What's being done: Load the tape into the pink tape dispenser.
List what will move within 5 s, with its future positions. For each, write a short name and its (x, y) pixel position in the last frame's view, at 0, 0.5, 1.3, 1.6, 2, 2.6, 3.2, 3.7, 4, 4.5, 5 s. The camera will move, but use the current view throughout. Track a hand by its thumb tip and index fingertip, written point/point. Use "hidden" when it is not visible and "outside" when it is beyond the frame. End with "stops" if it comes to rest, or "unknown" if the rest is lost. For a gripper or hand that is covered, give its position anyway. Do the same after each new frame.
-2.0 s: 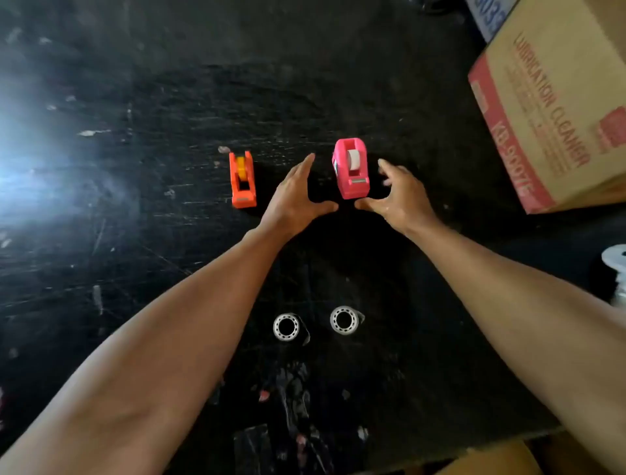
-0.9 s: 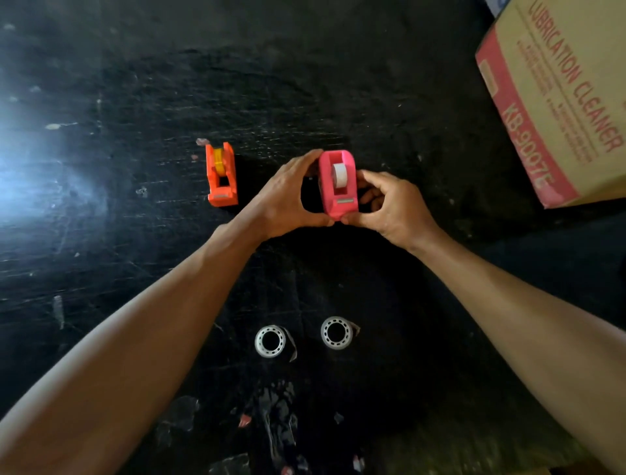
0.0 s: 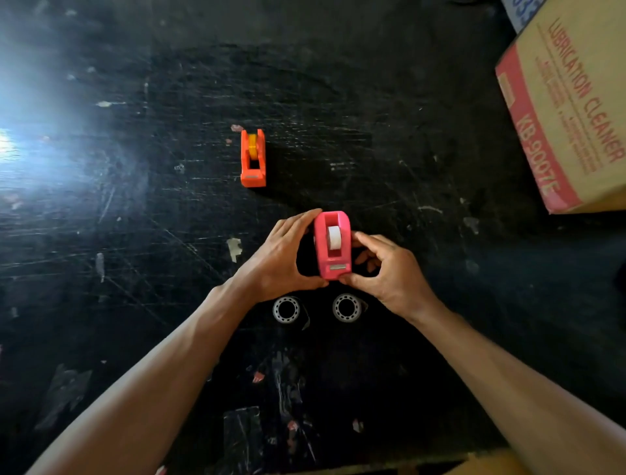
thin white tape roll: (335, 237) (334, 237) (335, 237) (334, 236) (338, 234) (344, 261) (347, 281) (384, 284) (392, 291) (394, 297) (397, 305)
clear plastic spool hub: hidden hidden hidden hidden hidden (334, 261) (334, 281) (329, 287) (327, 294) (326, 307) (324, 305)
left hand: (326, 283)/(314, 207) (328, 283)/(315, 206) (330, 282)/(315, 206) (330, 283)/(315, 206) (325, 286)/(310, 206) (331, 271)/(333, 251) (332, 283)/(337, 279) (325, 284)/(326, 284) (319, 292)/(319, 293) (313, 307)/(317, 306) (313, 302)/(316, 303)
right hand: (338, 275)/(349, 228) (337, 250)/(338, 214) (336, 247)/(331, 218) (336, 247)/(332, 218) (338, 243)/(336, 217) (348, 273)/(344, 253) (349, 295)/(347, 272) (382, 301)/(381, 286) (388, 301)/(387, 297) (392, 311)/(397, 292) (382, 318)/(395, 281)

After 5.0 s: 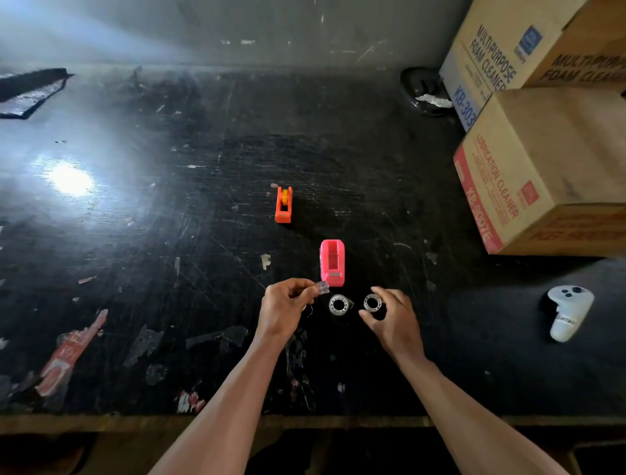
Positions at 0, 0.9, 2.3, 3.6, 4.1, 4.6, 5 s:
clear plastic spool hub: (322, 288) (324, 292) (329, 275) (334, 266) (334, 252) stops
clear tape roll with white core: (338, 305) (339, 305) (337, 274) (336, 266) (335, 253) stops
left hand: (315, 286)/(317, 287) (318, 291)/(319, 291) (325, 275)/(324, 273) (327, 270)/(329, 265) (327, 256)/(329, 251) (325, 257)/(326, 253) (325, 257)/(320, 252)
right hand: (362, 310)/(373, 288) (338, 314)/(343, 289) (333, 287)/(338, 260) (342, 274)/(344, 258) (340, 259)/(338, 252) (341, 261)/(341, 251) (338, 261)/(337, 255)

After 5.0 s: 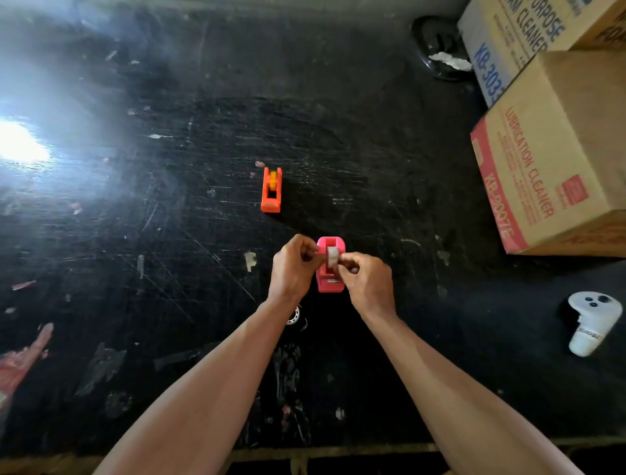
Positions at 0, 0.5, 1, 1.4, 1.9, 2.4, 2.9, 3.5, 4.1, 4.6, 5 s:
pink tape dispenser: (331, 264) (331, 264) (331, 264) (331, 264) (331, 264) (331, 264) (331, 264) (331, 264) (331, 264) (331, 263) (332, 252)
left hand: (321, 258)/(316, 252) (322, 258)/(321, 233) (323, 256)/(321, 233) (323, 255)/(319, 230) (322, 256)/(320, 232) (322, 256)/(321, 233) (322, 256)/(320, 233) (323, 256)/(321, 233) (322, 257)/(315, 237) (320, 262)/(316, 242) (323, 248)/(318, 229)
right hand: (338, 264)/(336, 256) (332, 262)/(337, 255) (333, 257)/(332, 259) (337, 258)/(335, 262) (337, 272)/(336, 277) (340, 281)/(336, 285) (338, 284)/(337, 291) (340, 286)/(338, 294) (350, 269)/(358, 261) (343, 256)/(349, 249) (342, 246)/(345, 242)

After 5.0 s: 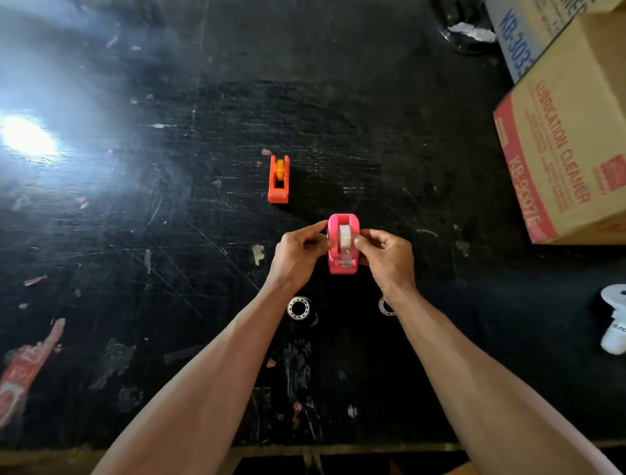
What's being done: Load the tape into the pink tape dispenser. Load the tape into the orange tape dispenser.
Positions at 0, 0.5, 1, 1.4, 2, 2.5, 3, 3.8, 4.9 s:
pink tape dispenser: (343, 244) (351, 222) (358, 177) (358, 173) stops
orange tape dispenser body: (281, 180) (281, 180) (281, 180) (281, 180) (281, 180) (281, 180) (285, 180) (299, 242) (322, 281)
orange dispenser side cover: (271, 178) (271, 178) (271, 178) (271, 178) (271, 178) (271, 178) (274, 178) (283, 240) (279, 278)
clear tape roll with white core: (344, 236) (352, 214) (358, 169) (360, 165) stops
yellow tape roll: (280, 169) (280, 169) (280, 169) (280, 169) (280, 169) (280, 169) (283, 168) (295, 230) (317, 270)
left hand: (333, 240)/(328, 220) (326, 229)/(327, 210) (338, 243)/(319, 212) (338, 243)/(319, 211) (320, 244)/(300, 212) (255, 199)/(237, 183) (268, 174)/(273, 166) (283, 237)/(284, 228) (284, 266)/(278, 252)
right hand: (353, 237)/(356, 233) (362, 215)/(362, 208) (365, 169)/(371, 169) (367, 164)/(373, 164) (345, 209)/(355, 203) (299, 198)/(307, 195) (286, 167)/(290, 167) (297, 229)/(299, 226) (326, 270)/(324, 262)

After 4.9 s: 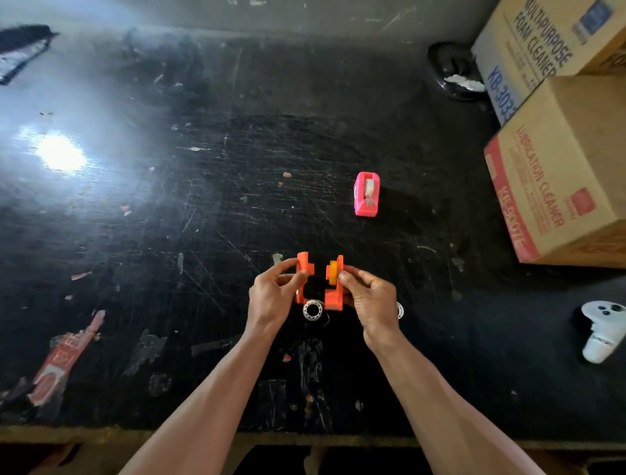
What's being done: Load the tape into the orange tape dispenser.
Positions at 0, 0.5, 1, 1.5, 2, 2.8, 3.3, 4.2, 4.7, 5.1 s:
orange tape dispenser body: (336, 284) (338, 282) (337, 282) (347, 281) (356, 283) (359, 283) (363, 285) (350, 279) (354, 280) (355, 277)
orange dispenser side cover: (303, 276) (297, 265) (293, 259) stops
clear tape roll with white core: (313, 309) (313, 309) (313, 309) (313, 309) (313, 309) (313, 309) (313, 309) (325, 276) (337, 268) (338, 265)
left hand: (304, 269)/(298, 258) (305, 265)/(296, 265) (321, 263)/(322, 259) (335, 270)/(333, 262) (333, 283)/(324, 268) (328, 285)/(316, 259) (322, 311)/(312, 280) (324, 295)/(319, 263) (333, 286)/(330, 256) (333, 282)/(330, 253)
right hand: (341, 274)/(338, 267) (342, 271)/(341, 264) (342, 272)/(337, 264) (351, 270)/(347, 265) (358, 272)/(357, 269) (360, 272)/(361, 269) (364, 274)/(363, 270) (352, 267)/(351, 259) (357, 268)/(353, 259) (360, 266)/(356, 257)

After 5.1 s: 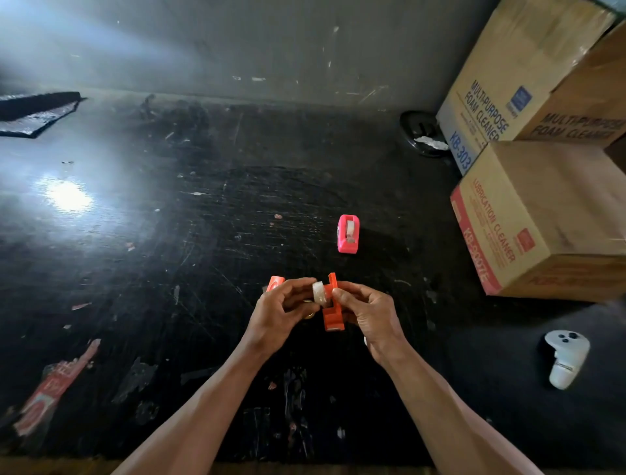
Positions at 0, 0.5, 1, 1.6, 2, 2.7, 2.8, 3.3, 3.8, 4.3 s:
orange tape dispenser body: (334, 303) (331, 303) (327, 307) (325, 302) (326, 301) (323, 298) (323, 298) (321, 296) (327, 295) (327, 297)
orange dispenser side cover: (275, 284) (275, 284) (275, 284) (275, 284) (274, 286) (278, 282) (281, 280) (296, 289) (303, 290) (308, 292)
left hand: (314, 308)/(312, 282) (319, 304)/(317, 282) (320, 307)/(319, 284) (302, 303)/(291, 278) (282, 296)/(264, 279) (285, 289)/(273, 278) (289, 287)/(278, 277) (302, 286)/(298, 275) (309, 283)/(306, 276) (313, 284)/(309, 278)

